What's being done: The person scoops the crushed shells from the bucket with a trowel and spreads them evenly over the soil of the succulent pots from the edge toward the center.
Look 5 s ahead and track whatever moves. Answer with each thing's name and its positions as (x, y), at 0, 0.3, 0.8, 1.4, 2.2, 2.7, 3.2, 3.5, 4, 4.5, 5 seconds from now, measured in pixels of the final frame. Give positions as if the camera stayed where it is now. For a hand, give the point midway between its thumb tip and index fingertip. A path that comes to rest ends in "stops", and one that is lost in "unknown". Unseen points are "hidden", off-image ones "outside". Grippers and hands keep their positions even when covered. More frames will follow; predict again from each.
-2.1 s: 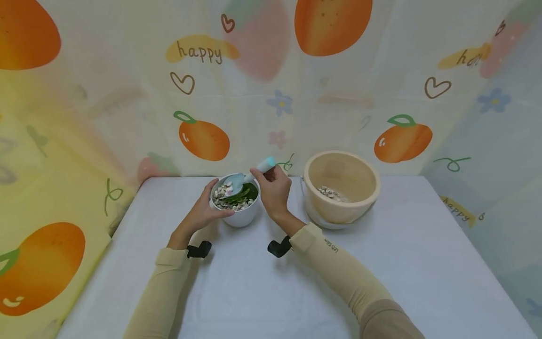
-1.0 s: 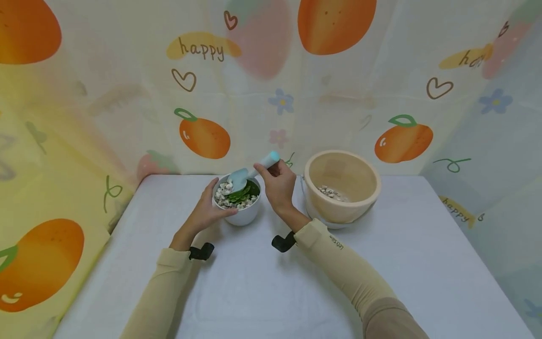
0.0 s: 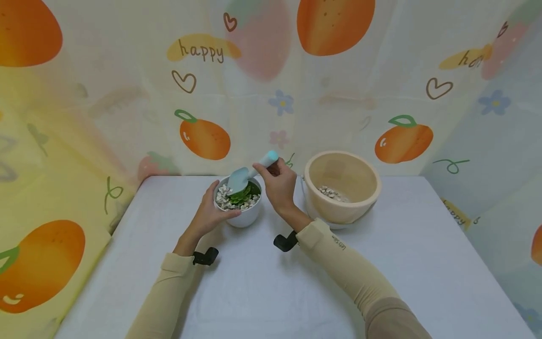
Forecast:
light blue trowel: (252, 172) (254, 172) (256, 169) (256, 170) (272, 170) (283, 159) (296, 154) (307, 152) (323, 149) (339, 149) (351, 151)
right hand: (253, 164) (255, 161) (257, 159) (258, 160) (279, 154) (290, 142) (306, 136) (319, 135) (336, 133) (353, 132) (366, 133)

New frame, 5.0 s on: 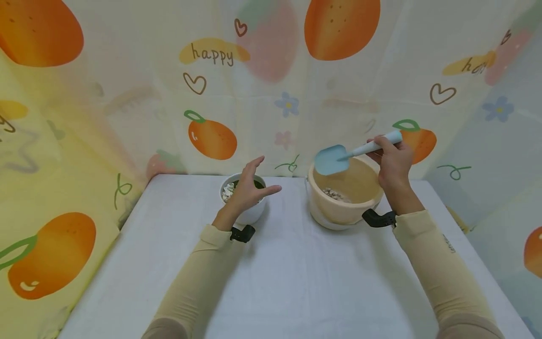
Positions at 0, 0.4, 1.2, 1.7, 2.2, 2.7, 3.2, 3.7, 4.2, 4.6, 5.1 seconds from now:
light blue trowel: (355, 153) (360, 155) (361, 161) (356, 168) (353, 176) (351, 180) (348, 184) (349, 182) (345, 183) stops
left hand: (267, 171) (277, 174) (292, 180) (302, 183) (311, 185) stops
right hand: (370, 136) (374, 138) (370, 144) (360, 152) (348, 163) (341, 174) (338, 178) (340, 176) (339, 172) (337, 170) (334, 171)

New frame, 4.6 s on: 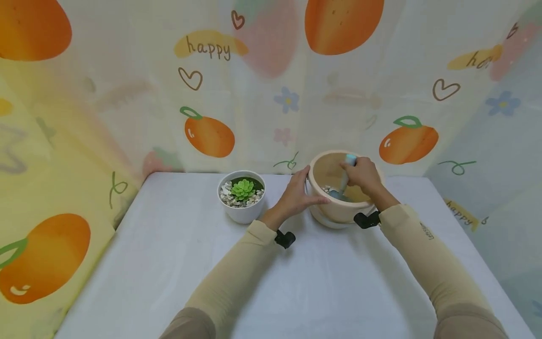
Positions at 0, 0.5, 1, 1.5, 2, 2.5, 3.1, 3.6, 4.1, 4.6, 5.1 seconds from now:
light blue trowel: (344, 180) (342, 180) (342, 177) (346, 175) (349, 174) (350, 172) (360, 170) (368, 168) stops
right hand: (338, 168) (335, 169) (337, 164) (350, 158) (356, 154) (355, 154) (370, 153) (383, 150) stops

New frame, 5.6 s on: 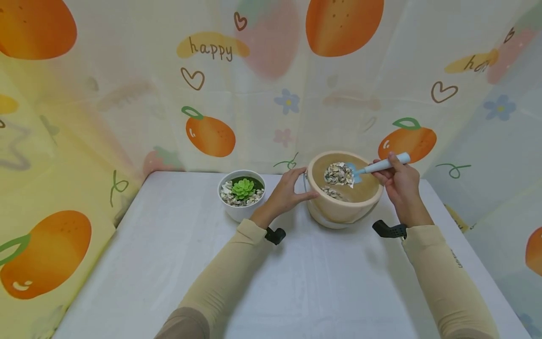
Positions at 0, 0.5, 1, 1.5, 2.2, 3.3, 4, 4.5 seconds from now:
light blue trowel: (367, 169) (365, 168) (363, 166) (358, 165) (348, 164) (327, 158) (318, 159) (312, 160)
right hand: (383, 152) (383, 152) (381, 148) (377, 149) (366, 147) (344, 143) (337, 142) (329, 143)

